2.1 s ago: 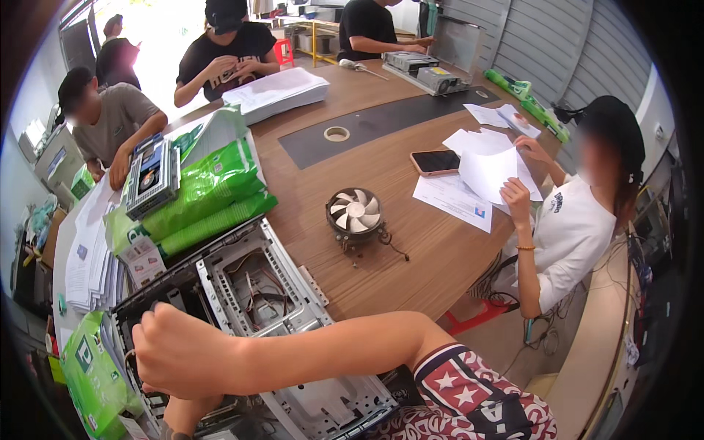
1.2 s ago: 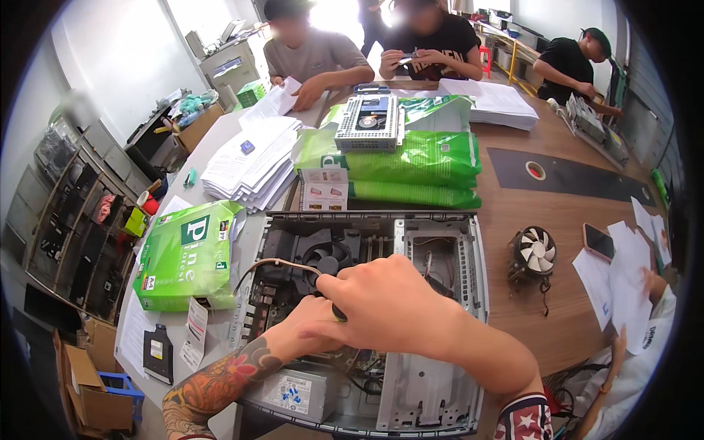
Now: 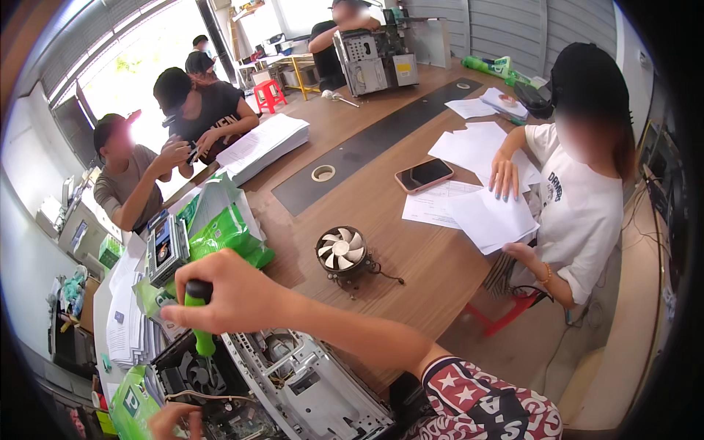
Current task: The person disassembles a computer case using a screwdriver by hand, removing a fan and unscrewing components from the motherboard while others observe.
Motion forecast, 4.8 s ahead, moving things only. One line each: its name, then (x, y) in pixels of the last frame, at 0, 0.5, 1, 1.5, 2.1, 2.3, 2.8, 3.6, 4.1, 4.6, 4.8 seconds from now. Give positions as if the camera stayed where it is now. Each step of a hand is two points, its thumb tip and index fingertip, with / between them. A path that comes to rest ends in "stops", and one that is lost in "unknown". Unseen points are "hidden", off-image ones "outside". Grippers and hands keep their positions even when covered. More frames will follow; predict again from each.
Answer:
green-handled screwdriver: (201, 324) (191, 306) (203, 359) (205, 353) (210, 352) (214, 351) (215, 348) (202, 360) (200, 335) (200, 358) (197, 358)
left hand: (212, 417)/(208, 411) (187, 346)/(183, 341) (191, 379)/(190, 364) (194, 371)/(188, 356) (203, 373)/(197, 360) (206, 371)/(203, 362) (209, 367)/(206, 355) (193, 378)/(193, 367) (168, 364)/(172, 364) (132, 373)/(135, 369) (145, 373)/(146, 368)
right hand: (169, 317)/(191, 305) (174, 297)/(186, 285) (207, 372)/(200, 359) (206, 360)/(192, 346) (212, 366)/(220, 348) (217, 366)/(222, 347) (216, 361)/(227, 342) (203, 374)/(214, 351) (190, 367)/(216, 329) (196, 380)/(209, 354) (193, 379)/(205, 353)

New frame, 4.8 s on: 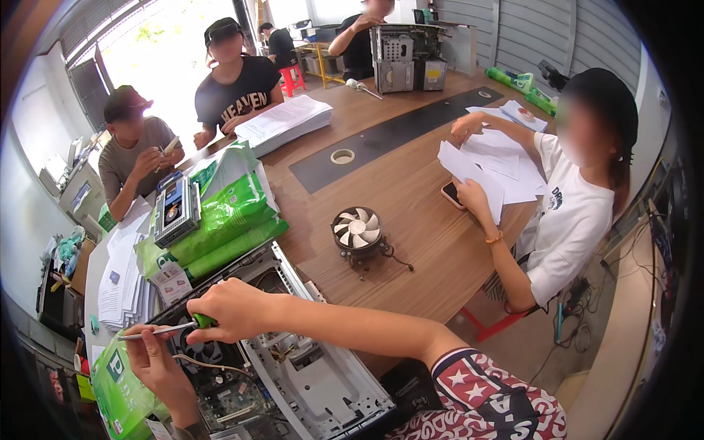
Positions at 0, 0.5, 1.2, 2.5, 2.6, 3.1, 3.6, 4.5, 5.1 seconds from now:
green-handled screwdriver: (200, 321) (200, 319) (205, 323) (203, 324) (204, 325) (205, 315) (209, 320) (213, 325) (232, 298)
left hand: (142, 331)/(143, 327) (147, 335)/(152, 334) (149, 335)/(154, 334) (172, 330)/(175, 336) (172, 330)/(175, 337) (146, 334)/(153, 329) (148, 337)/(153, 345) (157, 342)/(158, 350) (163, 327)/(170, 333)
right hand: (193, 342)/(208, 318) (190, 341)/(209, 316) (196, 347)/(210, 320) (197, 341)/(215, 318) (199, 341)/(216, 318) (199, 335)/(214, 308) (201, 341)/(218, 315) (204, 345)/(221, 321) (232, 316)/(224, 294)

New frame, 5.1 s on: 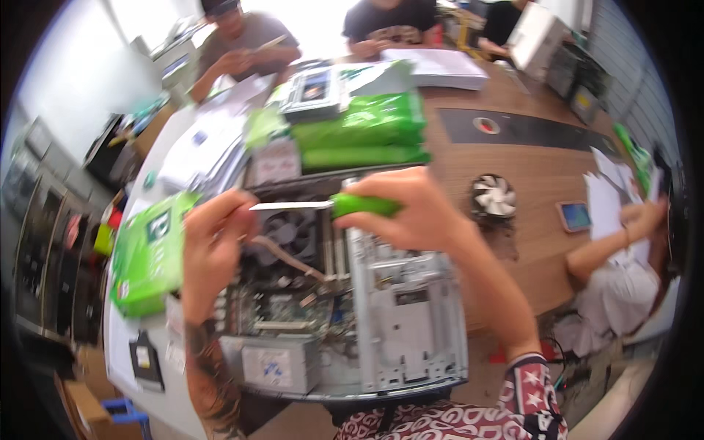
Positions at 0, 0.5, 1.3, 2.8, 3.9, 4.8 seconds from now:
green-handled screwdriver: (354, 205) (364, 233) (396, 276) (309, 279) (286, 277) (267, 274)
left hand: (247, 208)/(253, 218) (277, 236)/(275, 237) (338, 286)/(346, 279) outside (311, 285)/(299, 255) (292, 291)/(287, 276)
right hand: (344, 225)/(346, 198) (355, 250)/(367, 228) (389, 290)/(394, 265) (322, 278)/(308, 273) (277, 291)/(268, 265) (264, 294)/(262, 262)

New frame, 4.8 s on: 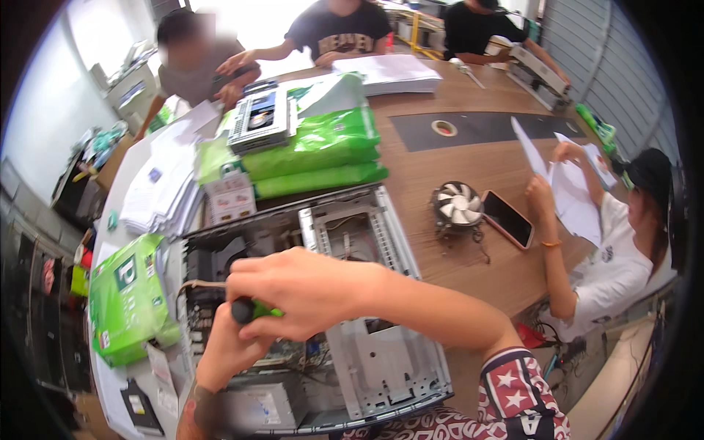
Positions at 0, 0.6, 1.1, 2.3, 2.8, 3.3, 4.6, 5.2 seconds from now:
green-handled screwdriver: (251, 310) (259, 289) (262, 289) (519, 308) (479, 312) (474, 308) (492, 315) (407, 367)
small metal screw: hidden hidden hidden (444, 255) (444, 255) (444, 255) (447, 256) (305, 301)
left hand: (277, 324)/(270, 309) (290, 310)/(281, 303) (285, 315)/(277, 302) (261, 319)/(260, 322) (265, 318)/(265, 321) (259, 324)/(257, 327) (269, 327)/(268, 327) (264, 339)/(271, 295)
right hand: (251, 332)/(244, 301) (256, 311)/(247, 286) (252, 309)/(251, 287) (517, 320)/(541, 318) (466, 326)/(489, 323) (460, 324)/(487, 319) (481, 332)/(512, 327) (415, 405)/(445, 408)

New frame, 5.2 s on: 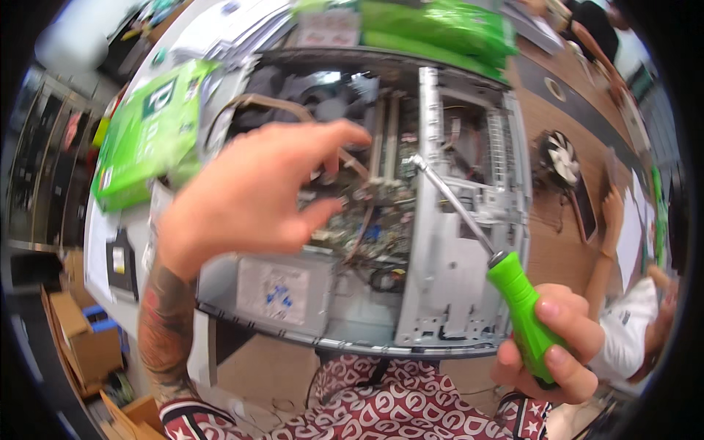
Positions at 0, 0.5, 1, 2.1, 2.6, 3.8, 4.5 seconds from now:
green-handled screwdriver: (519, 297) (375, 229) (484, 166) (388, 16) (370, 26) (367, 34) (360, 41)
small metal screw: (416, 159) (309, 176) (347, 123) hidden hidden hidden hidden
left hand: (320, 199)/(361, 139) (256, 164)/(271, 152) (306, 222)/(312, 216) (291, 207)/(294, 200) (261, 187)/(273, 179) (243, 209)/(248, 205) (232, 214)/(245, 207)
right hand: (498, 354)/(558, 366) (382, 282)/(406, 256) (511, 215)/(556, 170) (402, 5)/outside outside outside outside

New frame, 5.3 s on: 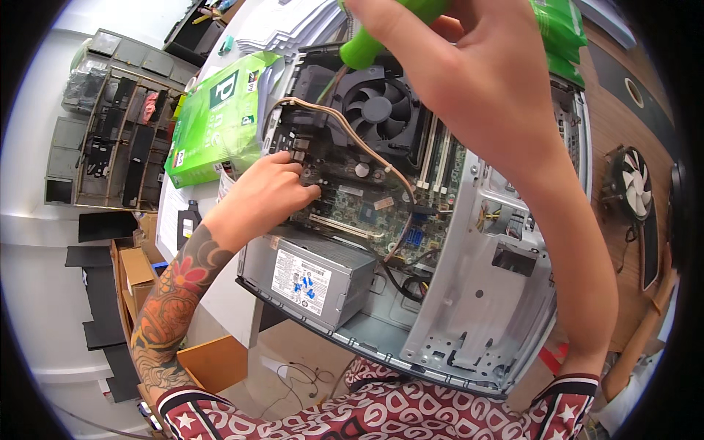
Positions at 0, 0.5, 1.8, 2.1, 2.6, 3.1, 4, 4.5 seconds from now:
green-handled screwdriver: (365, 46) (368, 51) (373, 3) (386, 12) (391, 14) (408, 17) (412, 16) (415, 16)
left hand: (293, 198)/(303, 194) (290, 194)/(293, 190) (297, 193)/(294, 191) (290, 195)/(286, 195) (292, 201)/(287, 201) (298, 200)/(293, 202) (299, 196)/(295, 197) (301, 196)/(296, 197)
right hand: (363, 3)/outside (369, 6)/outside (347, 2)/outside (360, 11)/outside (355, 21)/outside (371, 14)/outside unknown

